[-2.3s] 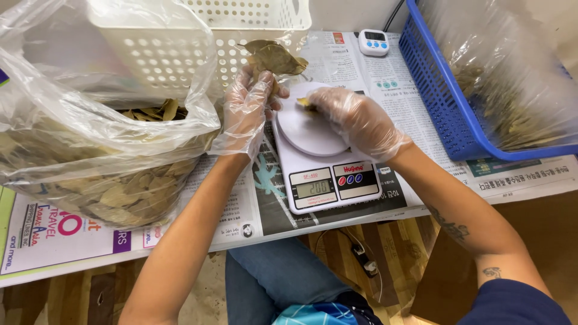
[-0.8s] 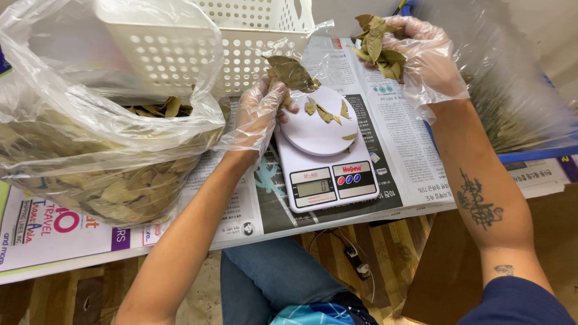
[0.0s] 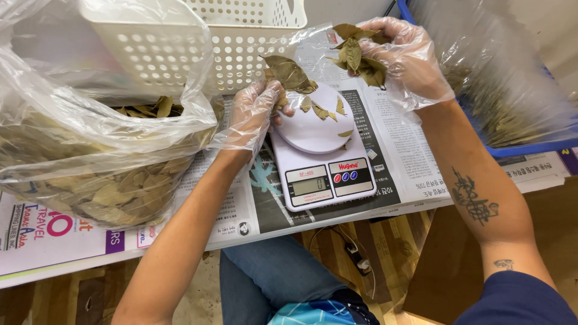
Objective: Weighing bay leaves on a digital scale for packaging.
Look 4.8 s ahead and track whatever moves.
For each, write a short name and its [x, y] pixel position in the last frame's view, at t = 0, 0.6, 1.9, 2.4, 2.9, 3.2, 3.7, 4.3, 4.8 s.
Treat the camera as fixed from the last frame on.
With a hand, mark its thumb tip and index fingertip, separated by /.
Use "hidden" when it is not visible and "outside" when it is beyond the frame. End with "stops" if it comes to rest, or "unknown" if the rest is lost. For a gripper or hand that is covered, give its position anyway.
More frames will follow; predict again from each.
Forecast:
handful of dried bay leaves: [359, 55] [352, 62] [341, 68] [351, 71] [356, 86] [356, 85] [347, 97] [328, 110] [328, 110]
right hand: [358, 45]/[359, 34] [347, 53]/[351, 39] [331, 54]/[336, 44] [338, 56]/[351, 48] [353, 68]/[362, 65] [352, 70]/[361, 64] [347, 79]/[355, 75] [333, 68]/[340, 66] [364, 48]/[373, 37]

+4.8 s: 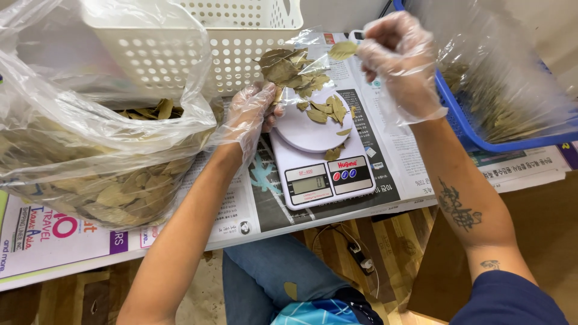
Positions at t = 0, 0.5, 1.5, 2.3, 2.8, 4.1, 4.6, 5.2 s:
small clear pouch of bay leaves: [291, 69] [292, 68] [286, 71] [290, 85] stops
right hand: [361, 47]/[368, 36] [359, 94]/[353, 92] [366, 97]/[366, 95] [367, 118]/[363, 118] [337, 150]/[343, 131] [370, 161]/[345, 151] [353, 153]/[362, 140] [371, 136]/[370, 132]

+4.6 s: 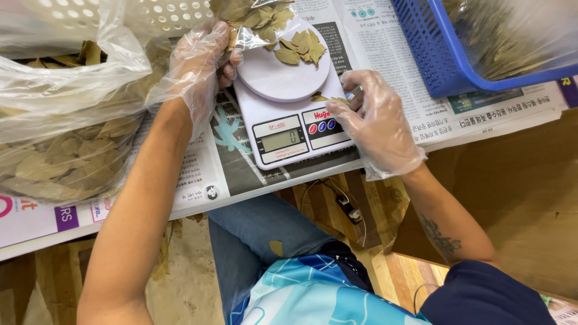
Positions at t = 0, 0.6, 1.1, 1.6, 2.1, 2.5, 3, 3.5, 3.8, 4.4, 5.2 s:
small clear pouch of bay leaves: [254, 15] [254, 14] [250, 7] [249, 6] [249, 9] [254, 19] [256, 22] [248, 4] [249, 3] outside outside
left hand: [226, 21]/[225, 36] [227, 20]/[228, 36] [226, 20]/[228, 36] [226, 24]/[224, 37] [227, 23]/[226, 40] [228, 22]/[226, 37] [228, 20]/[227, 35] [226, 19]/[224, 33] [226, 22]/[229, 38] [236, 22]/[223, 2] outside
right hand: [330, 100]/[341, 84] [352, 79]/[350, 73] [329, 31]/[329, 37] [335, 92]/[345, 77] [337, 87]/[342, 76] [354, 34]/[360, 33] [343, 76]/[342, 73] [355, 70]/[354, 78] [333, 18]/[324, 1] outside outside

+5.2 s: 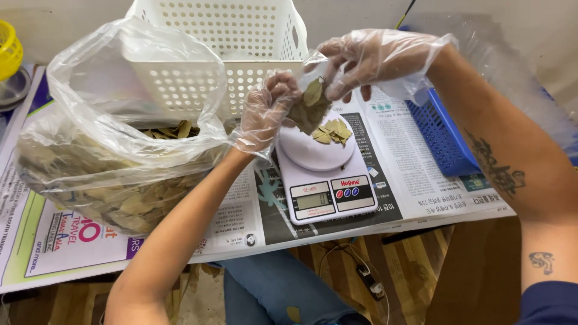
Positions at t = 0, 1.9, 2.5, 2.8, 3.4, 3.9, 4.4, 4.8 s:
small clear pouch of bay leaves: [310, 99] [304, 107] [306, 116] [304, 115] [305, 113] [300, 114] [333, 127] [335, 118]
left hand: [298, 93]/[296, 86] [306, 127]/[302, 98] [304, 126]/[307, 113] [303, 122]/[303, 105] [305, 120]/[303, 109] [301, 125]/[292, 114] [301, 113]/[318, 101] [341, 106]/[336, 102]
right hand: [332, 95]/[309, 75] [316, 95]/[315, 101] [315, 107]/[308, 102] [316, 105]/[315, 91] [314, 99]/[314, 94] [337, 123]/[342, 95] [345, 135]/[339, 118] [340, 133]/[341, 116]

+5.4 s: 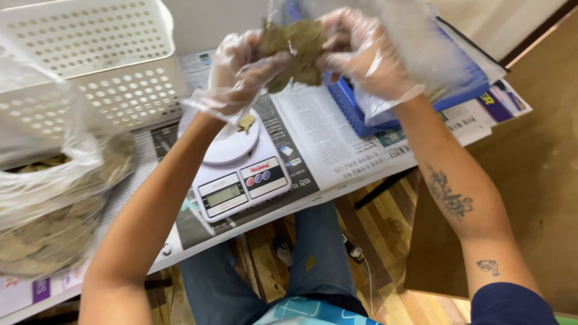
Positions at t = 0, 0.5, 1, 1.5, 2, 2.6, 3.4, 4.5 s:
small clear pouch of bay leaves: [293, 52] [371, 57] [365, 54] [358, 55] [348, 57] [332, 62] stops
handful of dried bay leaves: [245, 123] [245, 123] [245, 123] [245, 123] [245, 123] [245, 123] [222, 120] [216, 128]
left hand: [289, 52]/[285, 57] [354, 43]/[361, 38] [371, 54]/outside [370, 50]/[363, 0] [379, 60]/[374, 11] [203, 127]/[206, 116] [195, 107]/[196, 96] [200, 115]/[190, 120]
right hand: [321, 63]/[318, 36] [412, 36]/[412, 12] [460, 50]/[475, 14] [410, 69]/[417, 39] [432, 28]/[431, 4] [262, 109]/[245, 95] [211, 121]/[201, 110] [210, 98]/[205, 96]

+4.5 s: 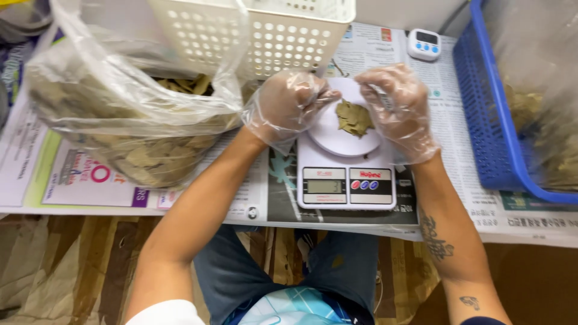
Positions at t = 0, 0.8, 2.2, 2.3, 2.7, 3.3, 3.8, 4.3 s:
small bunch of dried bay leaves: hidden hidden [215, 56] [218, 54] [216, 33] [365, 66] [336, 109] [335, 109]
left hand: [335, 98]/[321, 97] [322, 102]/[302, 106] [322, 100]/[315, 84] [321, 102]/[314, 85] [316, 103]/[312, 82] [311, 75]/[313, 70] [323, 88]/[322, 90] [326, 112]/[326, 97]
right hand: [361, 86]/[356, 82] [189, 73]/[178, 85] [219, 31]/[217, 37] [229, 42]/[216, 21] [219, 20]/[208, 17] [375, 58]/[374, 39] [350, 91]/[347, 80] [372, 73]/[365, 65]

